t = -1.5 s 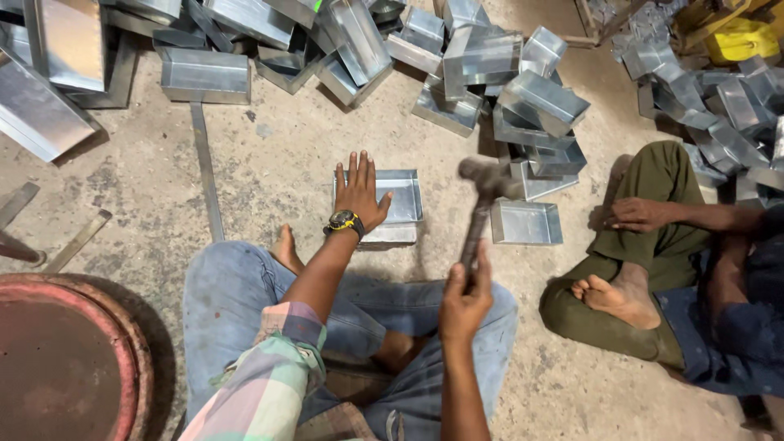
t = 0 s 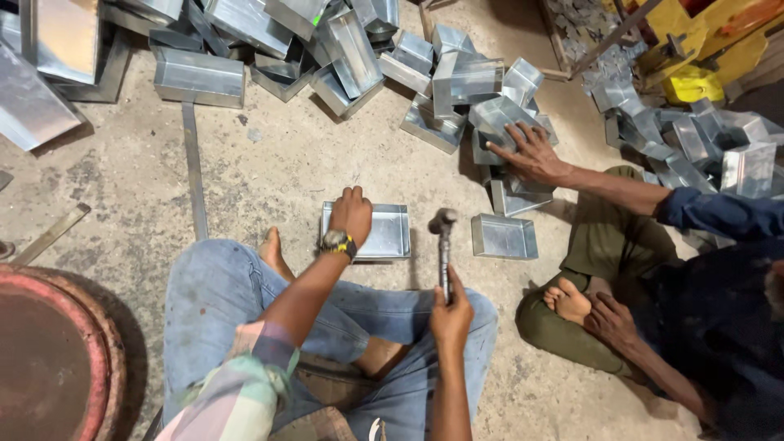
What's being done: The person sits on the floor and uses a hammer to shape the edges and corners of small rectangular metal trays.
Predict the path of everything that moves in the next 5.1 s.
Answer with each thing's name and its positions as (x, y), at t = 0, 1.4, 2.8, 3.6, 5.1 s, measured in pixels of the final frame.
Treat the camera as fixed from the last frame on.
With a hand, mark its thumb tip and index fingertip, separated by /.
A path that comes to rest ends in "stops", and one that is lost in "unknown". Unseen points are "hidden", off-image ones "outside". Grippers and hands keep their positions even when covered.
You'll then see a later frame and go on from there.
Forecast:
ball-peen hammer: (443, 243) (417, 230) (467, 218) (437, 236) (499, 218)
left hand: (363, 207)/(362, 205) (366, 249)/(346, 199) (367, 224)/(368, 208) (364, 215)/(367, 205) (332, 229)/(309, 202)
right hand: (438, 284)/(452, 260) (418, 276)/(429, 252) (453, 268)/(476, 242) (431, 283)/(445, 255) (475, 266)/(493, 230)

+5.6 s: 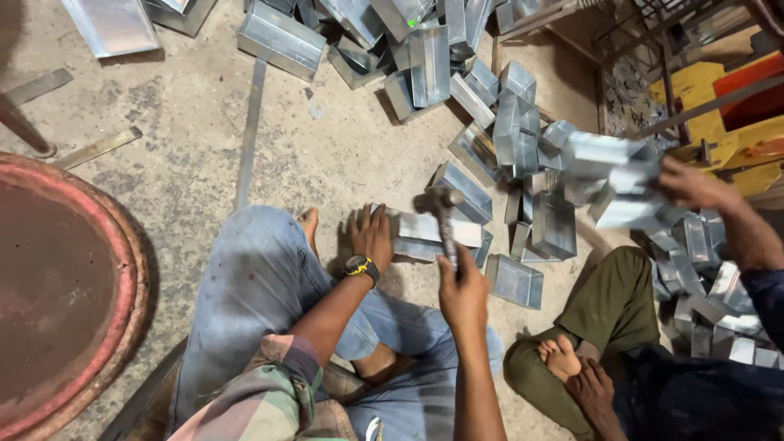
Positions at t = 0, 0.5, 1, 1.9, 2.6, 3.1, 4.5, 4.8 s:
ball-peen hammer: (443, 223) (522, 239) (468, 243) (667, 296) (429, 219) (444, 238) (459, 251) (593, 261)
rectangular metal tray: (435, 234) (413, 258) (406, 255) (446, 243) (436, 232) (435, 228) (428, 229) (429, 217)
left hand: (381, 231)/(384, 211) (378, 244)/(373, 249) (375, 243)/(370, 247) (411, 240)/(416, 219) (392, 220)/(387, 205) (385, 226)/(391, 204) (388, 221)/(391, 197) (433, 203)/(434, 200)
right hand: (441, 256)/(455, 244) (482, 276)/(497, 266) (438, 275)/(456, 259) (597, 328)/(653, 290) (432, 263)/(447, 236) (429, 280)/(449, 254) (440, 282)/(466, 259) (544, 308)/(584, 287)

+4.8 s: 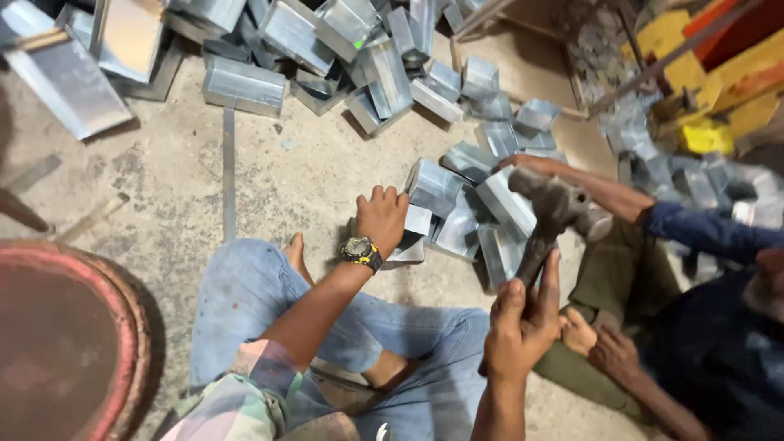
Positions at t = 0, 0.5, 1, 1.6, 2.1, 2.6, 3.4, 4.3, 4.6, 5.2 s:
ball-peen hammer: (546, 233) (473, 249) (514, 263) (467, 250) (449, 252) (465, 254) (449, 234) (440, 257) (439, 262) (466, 284)
rectangular metal tray: (398, 223) (405, 230) (411, 227) (386, 235) (384, 234) (387, 234) (419, 230) (389, 237) (390, 238) (401, 137)
left hand: (399, 209)/(400, 206) (399, 214)/(400, 211) (377, 221)/(378, 211) (385, 235)/(390, 225) (383, 232)/(387, 225) (389, 237)/(391, 222) (390, 247)/(386, 227) (394, 232)/(398, 222) (389, 248)/(389, 227) outside
right hand: (510, 287)/(544, 259) (460, 287)/(482, 259) (501, 302)/(520, 274) (454, 278)/(475, 252) (443, 283)/(460, 259) (460, 285)/(476, 260) (443, 285)/(461, 249) (430, 289)/(444, 266) (433, 291)/(443, 272) (453, 301)/(461, 289)

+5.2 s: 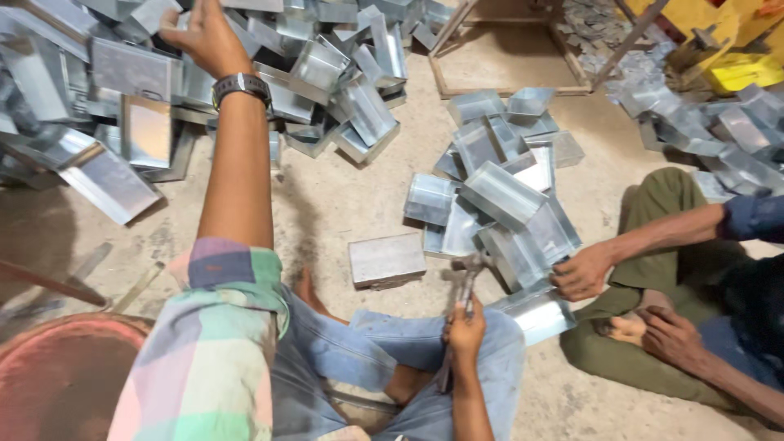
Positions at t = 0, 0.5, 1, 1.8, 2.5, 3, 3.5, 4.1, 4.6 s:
ball-peen hammer: (469, 282) (468, 280) (460, 281) (479, 260) (442, 257) (442, 246) (443, 253) (470, 250) (460, 252)
rectangular metal tray: (348, 154) (312, 34) (312, 34) (312, 34) (312, 34) (312, 34) (312, 34) hidden hidden
rectangular metal tray: (430, 198) (434, 194) (408, 214) (387, 236) (385, 256) (383, 261) (382, 264) (385, 233) (385, 228)
left hand: outside/(192, 4) (431, 222)/(427, 197) (428, 240)/(427, 230) (393, 228)/(372, 204) (388, 255)/(373, 221) (387, 259)/(369, 224) (378, 242)/(370, 235) (393, 240)/(372, 208) (389, 242)/(378, 222)
right hand: (458, 302)/(467, 289) (458, 304)/(465, 292) (451, 305)/(458, 291) (460, 295)/(482, 270) (437, 297)/(453, 271) (439, 275)/(450, 251) (440, 286)/(450, 264) (459, 292)/(478, 266) (454, 293)/(468, 269)

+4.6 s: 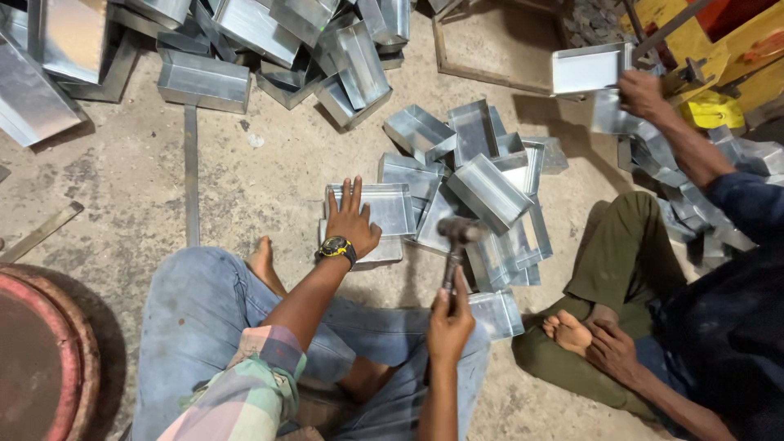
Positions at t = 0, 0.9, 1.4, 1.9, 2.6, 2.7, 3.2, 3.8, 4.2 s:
ball-peen hammer: (454, 254) (419, 240) (456, 255) (493, 259) (443, 258) (444, 263) (507, 282) (351, 254) (471, 268)
rectangular metal tray: (370, 209) (357, 248) (366, 236) (362, 238) (363, 232) (359, 237) (370, 239) (373, 232) (364, 236)
left hand: (376, 228)/(366, 203) (368, 264)/(355, 244) (363, 226)/(368, 219) (363, 243)/(365, 226) (361, 237)/(362, 223) (361, 236)/(363, 224) (323, 245)/(310, 218) (336, 251)/(328, 232) (349, 235)/(352, 220)
right hand: (442, 295)/(460, 272) (415, 276)/(428, 255) (446, 293)/(464, 269) (458, 287)/(490, 264) (429, 292)/(448, 268) (431, 297)/(452, 272) (468, 329)/(500, 303) (362, 289)/(376, 260) (452, 326)/(479, 293)

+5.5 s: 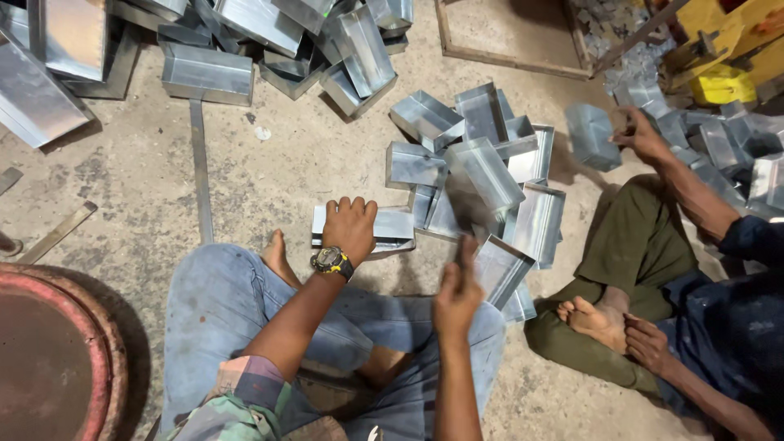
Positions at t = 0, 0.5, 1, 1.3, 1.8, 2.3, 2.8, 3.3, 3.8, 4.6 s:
ball-peen hammer: (467, 227) (447, 240) (431, 240) (499, 233) (411, 210) (437, 225) (455, 243) (453, 250) (466, 256) (511, 274)
rectangular metal tray: (364, 225) (362, 224) (364, 222) (400, 210) (391, 210) (361, 219) (364, 223) (366, 223) (376, 200) hidden
left hand: (365, 226)/(369, 215) (363, 221)/(367, 212) (367, 223)/(368, 208) (368, 234)/(361, 211) (367, 229)/(358, 208) (360, 219)/(363, 209) (368, 218)/(369, 212) (332, 231)/(315, 203) (339, 219)/(330, 225) (348, 214)/(333, 207)
right hand: (451, 264)/(469, 235) (434, 278)/(454, 252) (428, 279)/(443, 251) (474, 292)/(512, 255) (409, 265)/(422, 229) (430, 275)/(450, 243) (435, 284)/(454, 262) (439, 287)/(457, 263) (451, 291)/(469, 267) (484, 297)/(508, 284)

